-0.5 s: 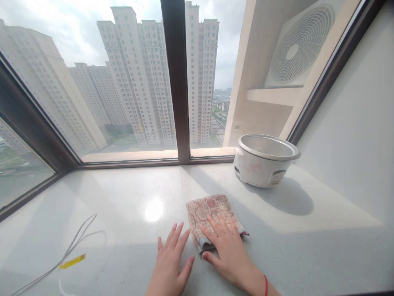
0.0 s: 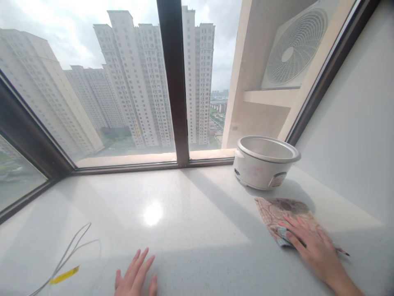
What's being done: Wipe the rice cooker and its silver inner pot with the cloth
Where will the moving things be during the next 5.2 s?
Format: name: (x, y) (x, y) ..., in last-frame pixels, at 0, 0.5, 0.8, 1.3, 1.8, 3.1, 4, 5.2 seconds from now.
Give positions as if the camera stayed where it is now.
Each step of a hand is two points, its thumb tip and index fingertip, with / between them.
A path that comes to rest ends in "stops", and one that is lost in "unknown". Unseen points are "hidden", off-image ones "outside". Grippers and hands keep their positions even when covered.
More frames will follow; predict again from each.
pink patterned cloth: (289, 220) (289, 211) stops
right hand: (285, 236)/(279, 225) (276, 214)/(272, 209) (232, 185)/(233, 196) (244, 188)/(243, 193) (241, 190)/(241, 195) (225, 200)/(226, 206) stops

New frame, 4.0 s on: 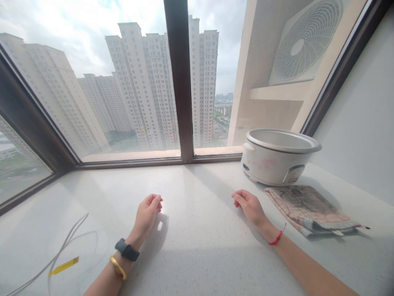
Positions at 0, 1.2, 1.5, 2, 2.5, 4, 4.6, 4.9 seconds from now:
white rice cooker: (278, 160) (278, 160) (278, 160) (278, 160) (278, 160) (271, 159) (203, 170) (195, 175)
silver inner pot: (283, 141) (283, 141) (283, 141) (283, 141) (283, 141) (273, 138) (202, 147) (194, 153)
left hand: (162, 195)/(162, 203) (162, 196)/(162, 203) (163, 196)/(163, 203) (162, 196)/(162, 203) (163, 196)/(163, 203) (257, 146)/(249, 142) (174, 158)/(178, 157) (166, 162)/(169, 161)
right hand: (232, 193)/(235, 201) (231, 195)/(232, 202) (230, 196)/(231, 203) (232, 194)/(233, 201) (233, 193)/(233, 200) (299, 133)/(293, 139) (243, 149)/(235, 153) (230, 159)/(222, 157)

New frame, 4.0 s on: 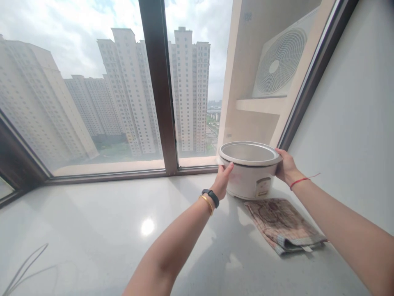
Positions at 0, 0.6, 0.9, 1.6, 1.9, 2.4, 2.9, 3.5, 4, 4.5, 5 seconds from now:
pink patterned cloth: (283, 224) (283, 224) (283, 224) (283, 224) (283, 224) (283, 224) (291, 223) (189, 224) (118, 253) (41, 284) (38, 282)
white rice cooker: (249, 174) (178, 191) (171, 195) (118, 192) (103, 189) (95, 186) stops
silver inner pot: (250, 154) (177, 169) (169, 174) (115, 170) (98, 169) (88, 167) stops
left hand: (234, 163)/(229, 157) (148, 180)/(155, 177) (140, 182)/(146, 180) (80, 176)/(90, 181) (60, 175)/(71, 181) unknown
right hand: (274, 149)/(269, 155) (218, 169)/(212, 172) (207, 178)/(200, 176) (148, 176)/(147, 174) (129, 175)/(130, 170) (123, 178)/(130, 170) (242, 216)/(244, 205) (209, 216)/(208, 206) (170, 274)/(167, 251) (197, 228)/(194, 222) (206, 202)/(208, 200)

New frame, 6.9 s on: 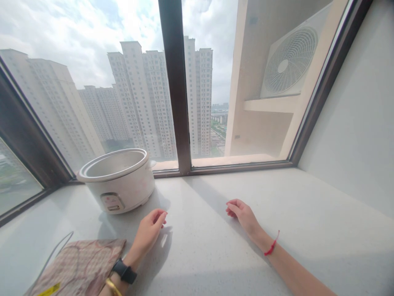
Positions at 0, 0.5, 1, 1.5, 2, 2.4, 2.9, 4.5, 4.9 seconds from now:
white rice cooker: (119, 183) (119, 183) (119, 183) (119, 183) (119, 183) (119, 183) (119, 183) (117, 186) (142, 181)
silver inner pot: (114, 164) (114, 164) (114, 164) (114, 164) (114, 164) (114, 164) (114, 164) (114, 166) (139, 160)
left hand: (167, 212)/(167, 217) (169, 213)/(169, 220) (170, 215)/(169, 221) (170, 215)/(170, 222) (170, 214)/(170, 222) (170, 215)/(170, 223) (170, 215)/(169, 224) (84, 170)/(98, 166) (101, 166)/(122, 162)

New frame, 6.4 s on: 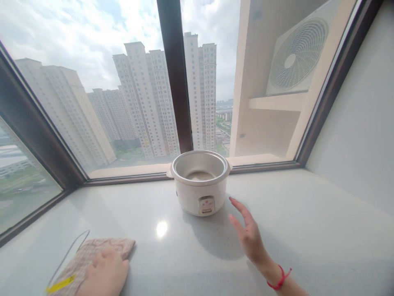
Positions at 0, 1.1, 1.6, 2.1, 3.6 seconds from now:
pink patterned cloth: (92, 261) (241, 256) (243, 256) (243, 256) (241, 246)
silver inner pot: (200, 168) (200, 168) (199, 167) (202, 151) hidden
left hand: (121, 258)/(116, 256) (188, 186)/(180, 177) unknown
right hand: (231, 213)/(231, 200) (244, 226)/(243, 222) (226, 168)/(225, 165) (228, 150)/(227, 137) (222, 254)/(233, 232)

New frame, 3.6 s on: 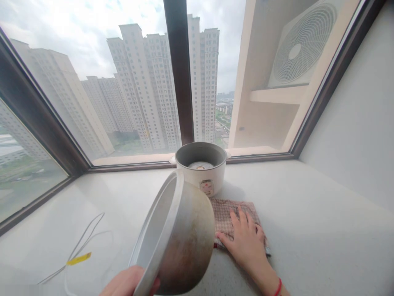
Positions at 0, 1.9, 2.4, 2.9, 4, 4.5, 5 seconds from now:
pink patterned cloth: (235, 222) hidden hidden (254, 217) (307, 233) (196, 247) (191, 244)
silver inner pot: hidden hidden hidden (194, 227) (179, 224) (201, 223) hidden

